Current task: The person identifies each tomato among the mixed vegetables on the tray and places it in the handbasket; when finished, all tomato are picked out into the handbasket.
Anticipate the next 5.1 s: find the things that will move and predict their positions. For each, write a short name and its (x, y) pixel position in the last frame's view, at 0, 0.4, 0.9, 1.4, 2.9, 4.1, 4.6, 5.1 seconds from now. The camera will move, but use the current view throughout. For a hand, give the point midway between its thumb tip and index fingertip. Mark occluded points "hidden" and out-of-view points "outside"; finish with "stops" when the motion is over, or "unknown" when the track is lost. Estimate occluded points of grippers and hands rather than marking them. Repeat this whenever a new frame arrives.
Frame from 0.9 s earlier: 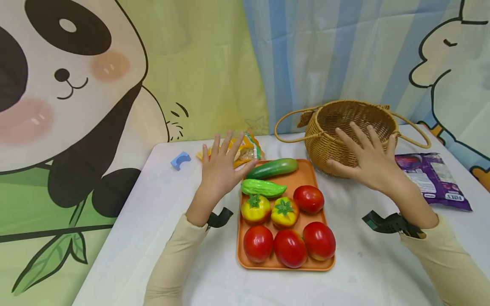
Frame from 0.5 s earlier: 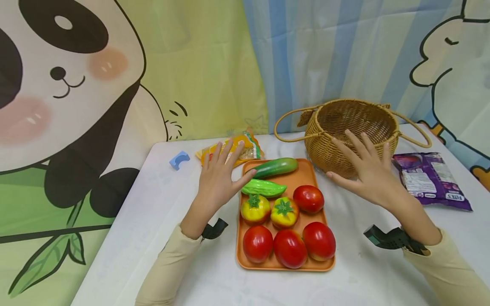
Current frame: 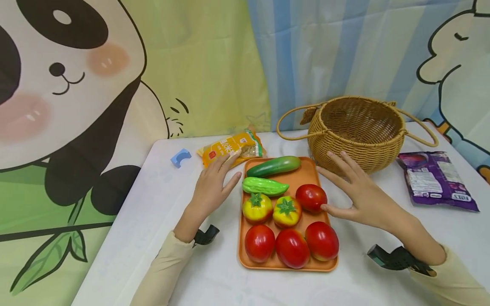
red tomato: (311, 197) (311, 197) (311, 197) (309, 198) (313, 190) (329, 155) (336, 138) (342, 125)
left hand: (237, 165) (236, 170) (239, 182) (242, 188) stops
right hand: (319, 188) (312, 195) (310, 197) (308, 200) (314, 193) (335, 159) (343, 140) (347, 124)

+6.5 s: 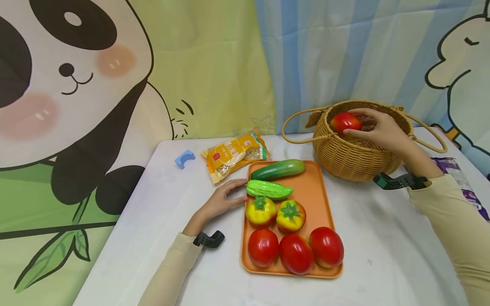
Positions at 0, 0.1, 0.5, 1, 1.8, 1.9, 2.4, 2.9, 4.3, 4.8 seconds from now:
right hand: (347, 123) (346, 125) (344, 131) (342, 134) (343, 134) (343, 133) (347, 131) (351, 131) (305, 197) (297, 211)

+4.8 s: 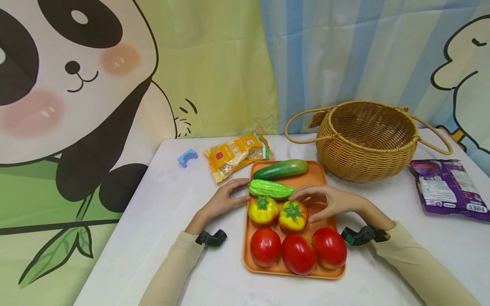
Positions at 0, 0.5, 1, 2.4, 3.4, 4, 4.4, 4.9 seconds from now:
yellow-red tomato with green stem: (293, 216) (293, 216) (295, 216) (313, 196) (340, 153) (357, 129) (362, 122) (363, 127)
right hand: (299, 211) (297, 213) (299, 213) (321, 193) (351, 154) (368, 130) (374, 121) (372, 124)

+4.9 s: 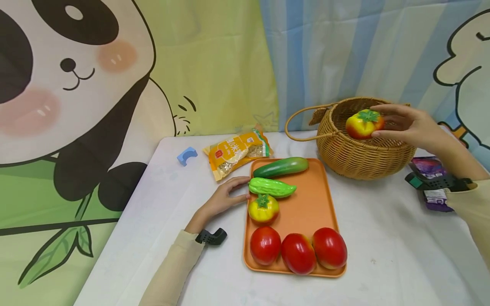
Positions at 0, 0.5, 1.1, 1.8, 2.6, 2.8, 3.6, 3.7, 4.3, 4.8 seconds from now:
yellow-red tomato with green stem: (364, 125) (360, 130) (360, 139) (357, 140) (357, 138) (358, 137) (366, 140) stops
right hand: (374, 122) (369, 128) (364, 138) (363, 140) (363, 138) (364, 137) (371, 133) (373, 133) (384, 136) (381, 147)

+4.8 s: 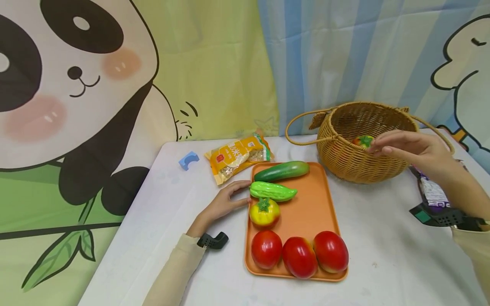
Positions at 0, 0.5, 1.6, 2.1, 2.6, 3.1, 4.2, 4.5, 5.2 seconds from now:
red tomato: (332, 252) (332, 252) (332, 252) (332, 252) (332, 252) (332, 254) (331, 248) (332, 245) (335, 236)
right hand: (379, 149) (361, 176) (341, 212) (336, 235) (334, 247) (330, 254) (330, 245) (331, 241) (337, 231)

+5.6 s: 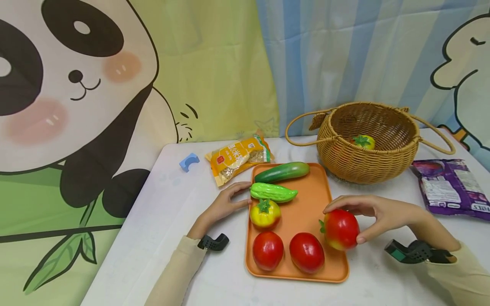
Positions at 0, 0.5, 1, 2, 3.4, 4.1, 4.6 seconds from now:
red tomato: (340, 229) (345, 219) (349, 202) (362, 170) (363, 123) (358, 119) (354, 122)
right hand: (342, 225) (348, 214) (352, 198) (368, 167) (368, 118) (359, 113) (355, 116)

